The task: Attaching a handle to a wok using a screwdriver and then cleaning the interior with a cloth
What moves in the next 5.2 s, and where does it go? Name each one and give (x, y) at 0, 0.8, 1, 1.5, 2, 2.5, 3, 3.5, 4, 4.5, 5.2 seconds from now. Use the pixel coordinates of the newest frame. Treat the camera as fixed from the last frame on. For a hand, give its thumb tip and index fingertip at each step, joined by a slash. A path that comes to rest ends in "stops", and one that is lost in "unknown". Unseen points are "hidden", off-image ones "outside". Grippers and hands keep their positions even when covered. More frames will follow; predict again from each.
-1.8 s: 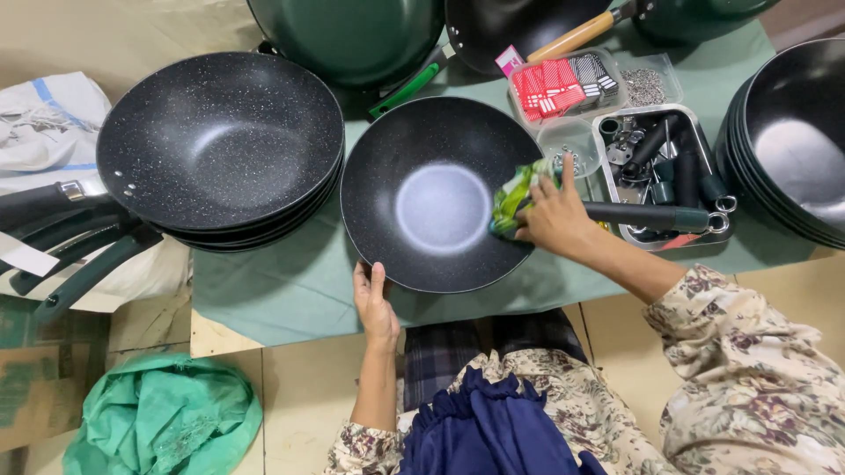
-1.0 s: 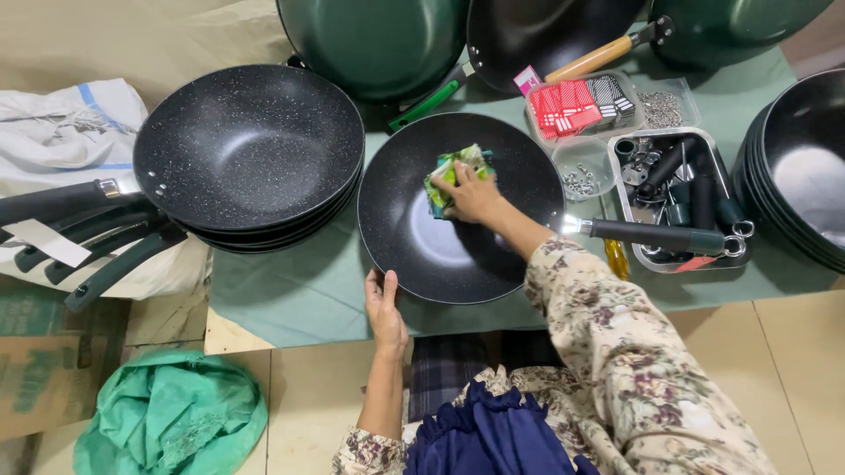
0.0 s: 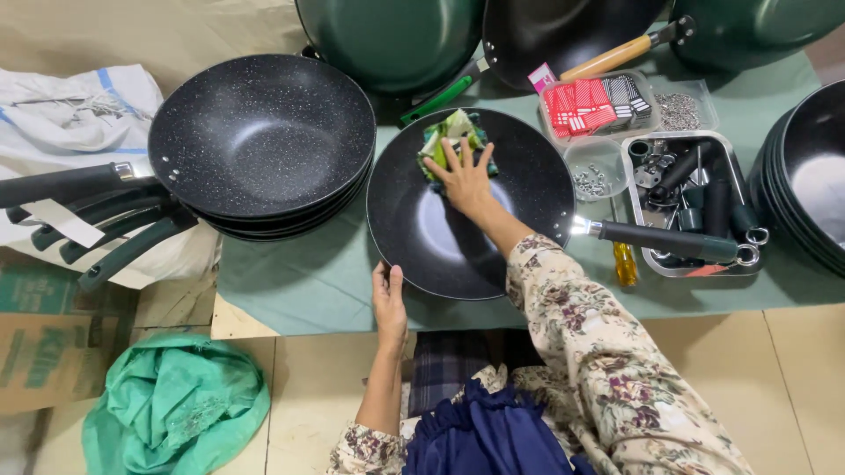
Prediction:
green wok with black interior and dark handle: (470, 205) (463, 207) (464, 205) (468, 210) (477, 213) (503, 172) (519, 149) (486, 225) (478, 258) (468, 252) (469, 260)
green patterned cloth: (453, 142) (550, 199) (600, 204) (630, 246) (648, 304) (647, 299) (655, 268) (663, 269) (650, 255) (666, 251) (568, 291)
left hand: (394, 269)/(388, 256) (390, 271)/(381, 258) (393, 269)/(384, 257) (385, 266)/(373, 256) (381, 261)/(372, 248) (407, 221)/(397, 208) (416, 148)/(446, 125) (367, 237)/(400, 222) (378, 289)/(397, 280) (385, 301)/(400, 291) (384, 304)/(402, 291)
right hand: (447, 181)/(424, 160) (575, 233)/(567, 222) (608, 243)/(623, 233) (633, 271)/(618, 210) (648, 324)/(623, 296) (646, 324)/(631, 283) (660, 301)/(662, 243) (675, 274)/(660, 253) (676, 255)/(640, 252) (680, 256)/(673, 232) (562, 286)/(563, 282)

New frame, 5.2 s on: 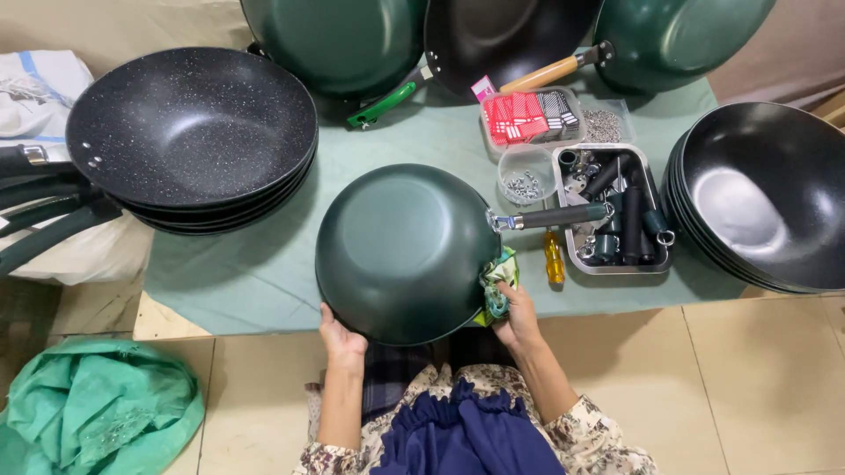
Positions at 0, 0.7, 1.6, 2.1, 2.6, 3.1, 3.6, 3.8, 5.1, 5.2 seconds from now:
green patterned cloth: (498, 284) (605, 209) (520, 221) (517, 220) (455, 261) (404, 216) (371, 153) (383, 159) (336, 213) (331, 239)
left hand: (322, 299)/(343, 287) (320, 290)/(340, 278) (319, 289)/(339, 277) (322, 288)/(343, 278) (318, 286)/(340, 275) (309, 290)/(333, 279) (312, 292)/(326, 285) (314, 292)/(328, 288) (278, 301)/(318, 269) (280, 302)/(324, 272)
right hand: (493, 279)/(494, 275) (594, 220)/(633, 197) (527, 230)/(530, 213) (521, 237)/(526, 216) (463, 275)/(453, 263) (411, 246)/(386, 219) (364, 155)/(363, 153) (331, 186)/(336, 184) (308, 245)/(307, 235) (300, 275)/(302, 269)

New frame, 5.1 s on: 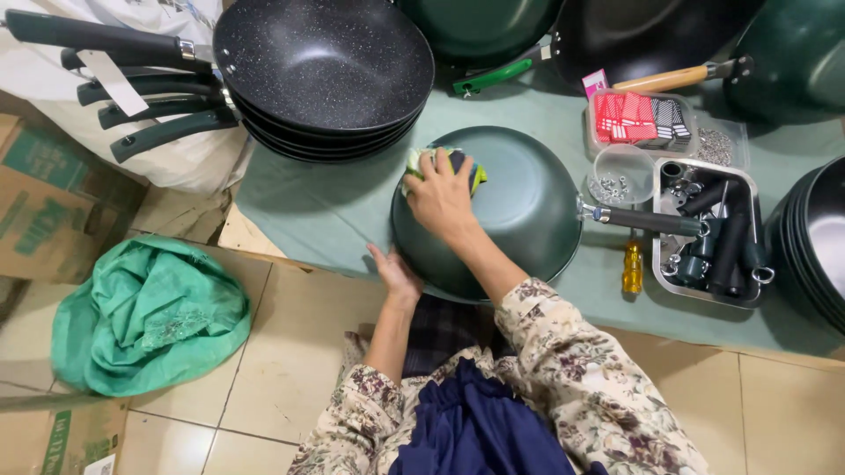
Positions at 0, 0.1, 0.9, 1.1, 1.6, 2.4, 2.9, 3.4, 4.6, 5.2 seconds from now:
green wok with black interior and dark handle: (488, 214) (491, 213) (490, 213) (492, 214) (495, 219) (498, 218) (497, 218) (496, 214) (545, 189) (540, 174)
green patterned cloth: (444, 168) (435, 190) (546, 227) (522, 243) (531, 216) (494, 154) (470, 150) (524, 237) (653, 211) (567, 128)
left hand: (366, 240)/(405, 220) (368, 241)/(408, 225) (400, 235)/(418, 229) (399, 237)/(416, 231) (404, 238)/(420, 230) (407, 237)/(421, 230) (406, 237)/(418, 229) (407, 234)/(420, 228) (470, 262)/(496, 276) (484, 132)/(478, 101)
right hand: (410, 192)/(411, 182) (399, 218)/(401, 213) (523, 254)/(524, 233) (496, 273)/(489, 252) (501, 247)/(490, 228) (479, 180)/(463, 167) (419, 180)/(421, 170) (495, 268)/(487, 250) (649, 181)/(642, 177) (547, 148)/(557, 138)

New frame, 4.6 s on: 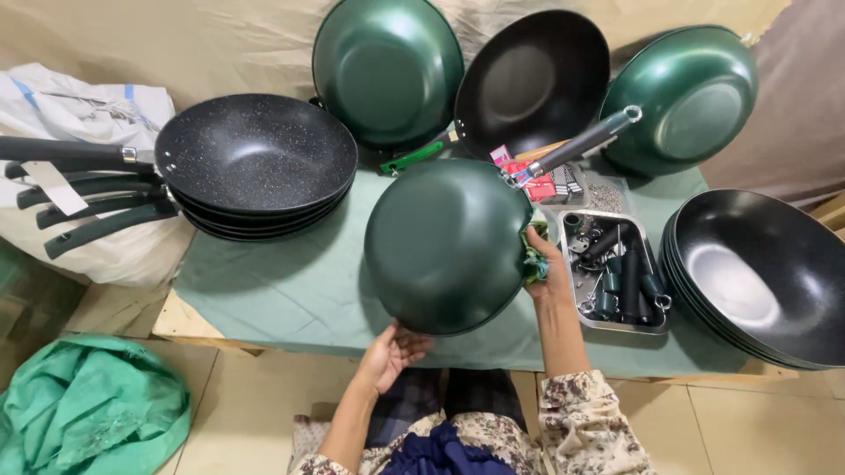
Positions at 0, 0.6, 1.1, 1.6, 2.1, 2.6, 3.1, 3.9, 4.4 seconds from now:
green wok with black interior and dark handle: (448, 245) (419, 231) (397, 268) (401, 278) (412, 280) (412, 279) (428, 259) stops
green patterned cloth: (535, 255) (432, 193) (348, 319) (400, 359) (410, 264) (407, 328) (453, 245) (416, 278) (501, 242)
left hand: (394, 320)/(420, 331) (366, 201)/(362, 178) (281, 251)/(280, 241) (273, 306)/(281, 303) (289, 295)/(291, 292) (285, 293)/(287, 291) (306, 273)/(309, 272) (302, 264)/(304, 266) (306, 263)/(309, 266)
right hand: (525, 230)/(521, 227) (419, 209)/(427, 201) (367, 335)/(353, 313) (402, 366)/(405, 353) (393, 286)/(399, 254) (406, 345)/(394, 335) (445, 266)/(433, 243) (402, 304)/(391, 290) (491, 266)/(488, 258)

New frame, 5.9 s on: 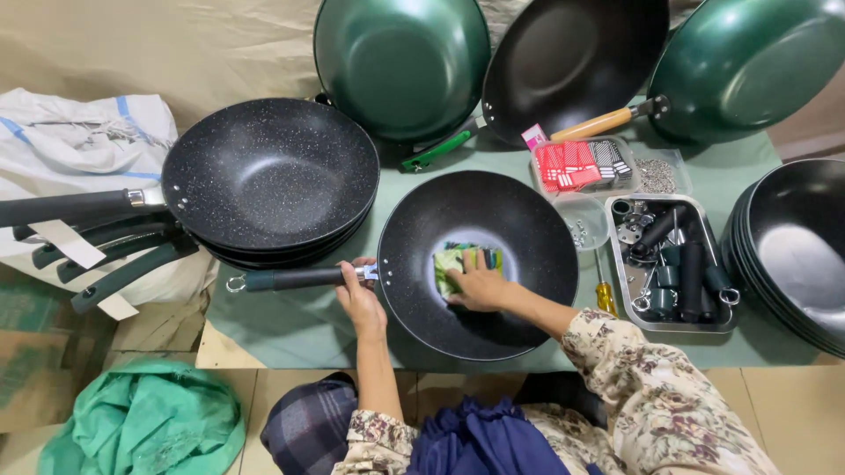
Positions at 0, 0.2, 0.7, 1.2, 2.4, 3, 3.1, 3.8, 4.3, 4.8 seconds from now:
green patterned cloth: (461, 265) (412, 293) (410, 200) (503, 175) (404, 269) (565, 232) (561, 225) (363, 258) (353, 262) (488, 336)
left hand: (343, 266)/(345, 262) (345, 264)/(345, 260) (348, 264)/(351, 260) (346, 265)/(348, 261) (348, 262)/(348, 258) (355, 267)/(353, 261) (354, 266)/(347, 261) (211, 301)/(242, 285) (209, 301)/(240, 285) (249, 294)/(260, 298)
right hand: (449, 302)/(449, 273) (402, 315)/(396, 290) (396, 230)/(386, 201) (483, 195)/(471, 168) (387, 285)/(389, 249) (554, 266)/(539, 247) (555, 258)/(541, 240) (335, 284)/(315, 269) (363, 290)/(335, 286) (519, 344)/(490, 359)

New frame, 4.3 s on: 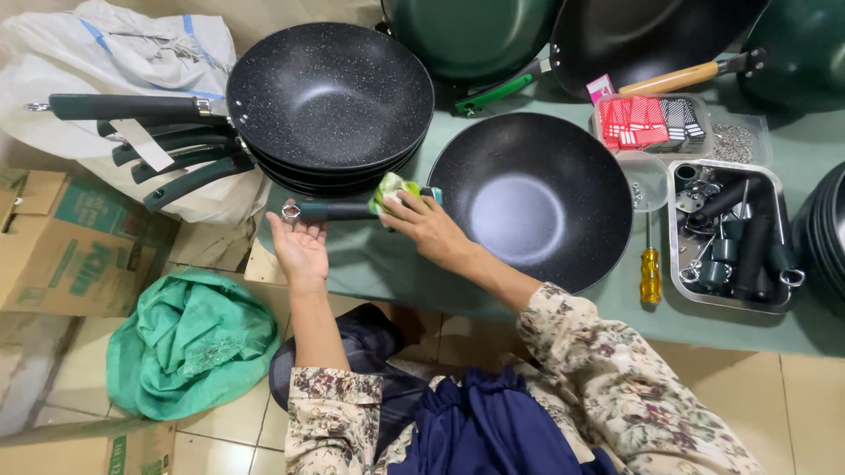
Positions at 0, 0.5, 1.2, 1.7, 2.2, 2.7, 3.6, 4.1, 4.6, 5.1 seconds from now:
green wok with black interior and dark handle: (528, 203) (536, 202) (540, 203) (550, 205) (529, 198) (320, 57) (322, 64) (318, 71) (312, 101) (312, 101)
green patterned cloth: (399, 197) (538, 280) (648, 244) (636, 241) stops
left hand: (264, 214)/(291, 205) (300, 214)/(308, 221) (370, 209)/(379, 212) (371, 208)/(371, 221) (328, 236)/(332, 229) (102, 89)/(117, 87) (163, 107)/(185, 122) (182, 128)/(191, 130) (271, 161)/(265, 150) (494, 209)/(507, 205)
right hand: (406, 224)/(381, 216) (557, 293)/(525, 303) (603, 281)/(595, 262) (608, 241)/(609, 232) (614, 244)/(605, 240) (463, 85)/(467, 95) (442, 63)/(443, 66) (429, 77)/(433, 73) (443, 156)/(438, 151) (622, 237)/(614, 224)

